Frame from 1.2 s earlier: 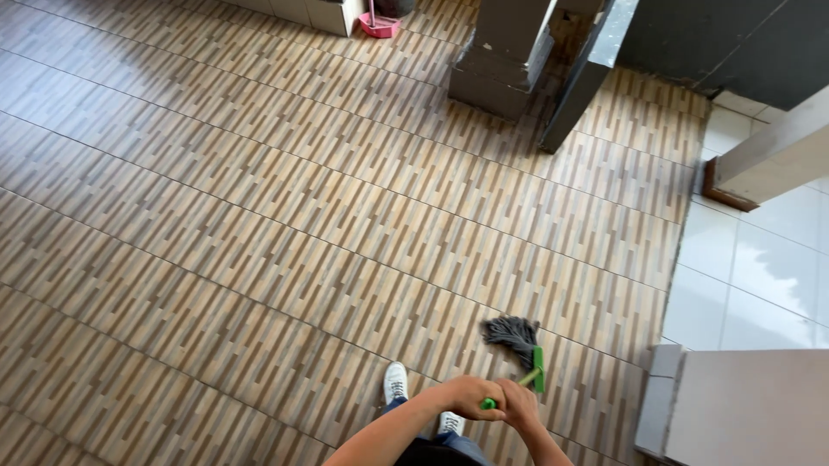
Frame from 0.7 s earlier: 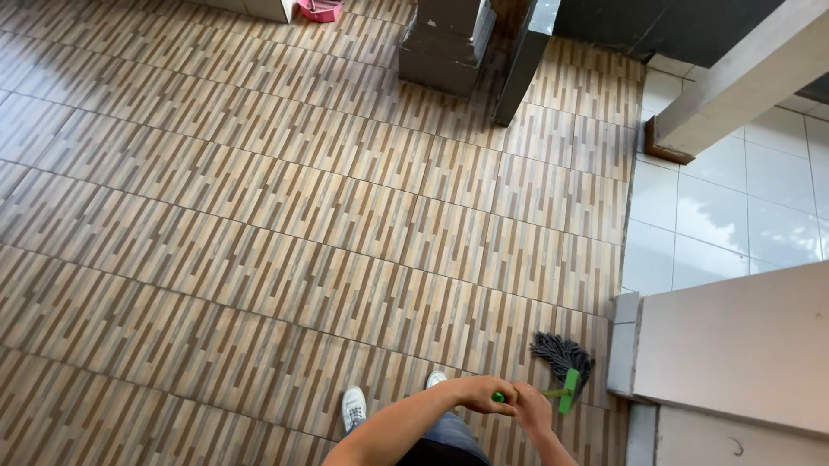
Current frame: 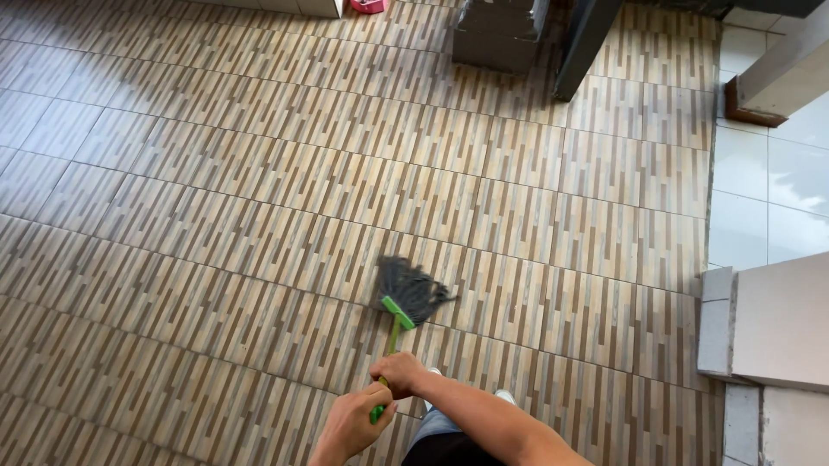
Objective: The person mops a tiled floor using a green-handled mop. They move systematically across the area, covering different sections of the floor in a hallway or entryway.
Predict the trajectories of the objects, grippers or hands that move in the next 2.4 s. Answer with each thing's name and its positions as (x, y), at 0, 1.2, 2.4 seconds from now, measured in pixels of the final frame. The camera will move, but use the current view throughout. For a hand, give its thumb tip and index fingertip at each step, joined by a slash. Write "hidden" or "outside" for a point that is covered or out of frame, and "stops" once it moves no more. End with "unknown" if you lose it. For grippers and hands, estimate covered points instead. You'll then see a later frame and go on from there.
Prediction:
green-handled mop with gray strings: (395, 324) (644, 407) outside
left hand: (394, 404)/(381, 413) outside outside
right hand: (383, 386)/(383, 385) (553, 436)/(557, 432) outside

